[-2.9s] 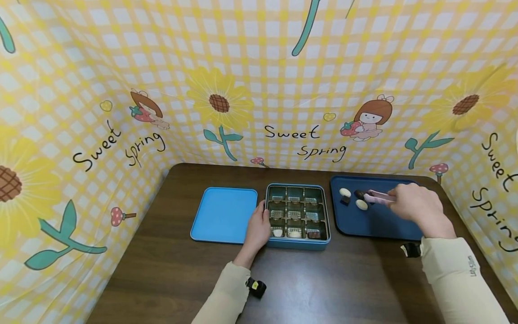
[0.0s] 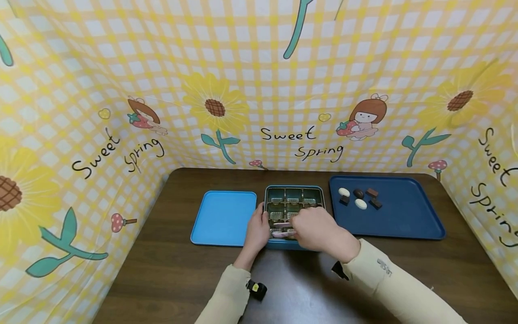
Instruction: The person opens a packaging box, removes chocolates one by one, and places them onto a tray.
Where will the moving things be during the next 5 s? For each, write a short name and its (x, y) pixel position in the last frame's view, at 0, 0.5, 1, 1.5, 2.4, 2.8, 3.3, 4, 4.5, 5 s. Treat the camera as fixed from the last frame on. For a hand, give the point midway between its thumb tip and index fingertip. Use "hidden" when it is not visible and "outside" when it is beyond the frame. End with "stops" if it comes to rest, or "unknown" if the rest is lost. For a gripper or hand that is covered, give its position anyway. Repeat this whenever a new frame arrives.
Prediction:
pink tongs: (287, 229) (274, 229) hidden hidden hidden (280, 223) (302, 213) (357, 198) (377, 200) (382, 212)
white heart-shaped chocolate: hidden hidden hidden hidden hidden (276, 223) (294, 212) (345, 199) (365, 200) (371, 213)
right hand: (287, 231) (275, 231) (266, 230) (261, 223) (269, 227) (277, 224) (302, 213) (353, 202) (372, 203) (375, 211)

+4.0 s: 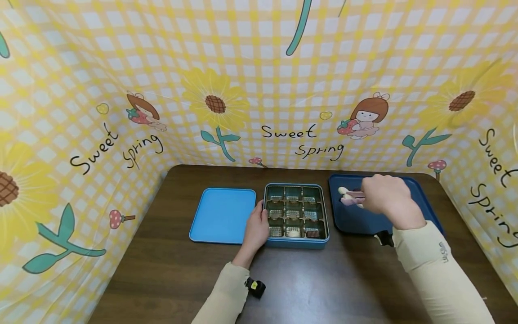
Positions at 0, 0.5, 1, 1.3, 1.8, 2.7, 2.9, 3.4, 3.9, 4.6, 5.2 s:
pink tongs: (357, 197) (377, 200) (382, 211) (381, 213) (380, 207) (315, 220) (309, 225) (302, 229) (297, 230) (299, 229) (303, 225)
white heart-shaped chocolate: (346, 198) (366, 199) (371, 213) stops
right hand: (353, 202) (372, 202) (375, 211) (375, 213) (374, 210) (310, 220) (305, 224) (303, 230) (299, 230) (302, 229) (305, 224)

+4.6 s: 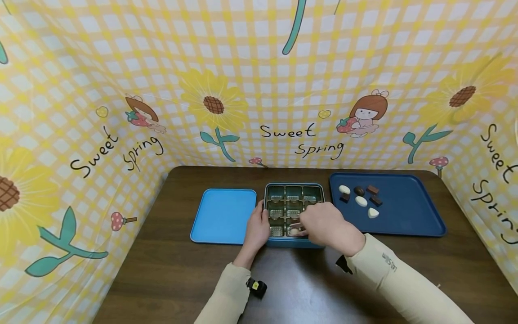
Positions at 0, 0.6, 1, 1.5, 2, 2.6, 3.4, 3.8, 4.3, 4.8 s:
pink tongs: (299, 229) (303, 224) (302, 227) (294, 229) (300, 228) (318, 215) (355, 215) (374, 213) (370, 217) (369, 214)
white half-round chocolate: (294, 232) (295, 232) (295, 232) (292, 231) (293, 229) (306, 215) (339, 212) (357, 210) (354, 215) (352, 211)
right hand: (302, 228) (306, 223) (303, 225) (292, 230) (300, 227) (319, 217) (349, 215) (366, 215) stops

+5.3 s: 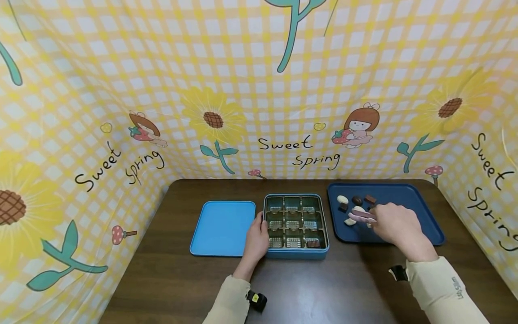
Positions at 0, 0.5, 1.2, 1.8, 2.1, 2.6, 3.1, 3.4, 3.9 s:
pink tongs: (367, 217) (341, 219) (325, 239) (313, 242) (314, 242) (317, 237) (334, 222) (346, 216) (373, 210)
brown rectangular chocolate: (312, 244) (312, 244) (312, 244) (311, 243) (311, 242) (313, 237) (323, 221) (334, 215) (359, 207)
right hand: (360, 221) (335, 220) (326, 239) (314, 238) (314, 238) (319, 235) (336, 225) (344, 219) (368, 211)

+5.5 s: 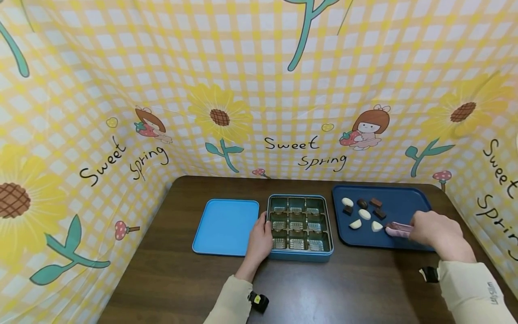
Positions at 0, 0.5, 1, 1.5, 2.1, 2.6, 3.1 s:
pink tongs: (404, 230) (407, 223) (392, 229) (384, 245) (380, 264) stops
right hand: (400, 233) (399, 226) (383, 229) (376, 248) (373, 265) stops

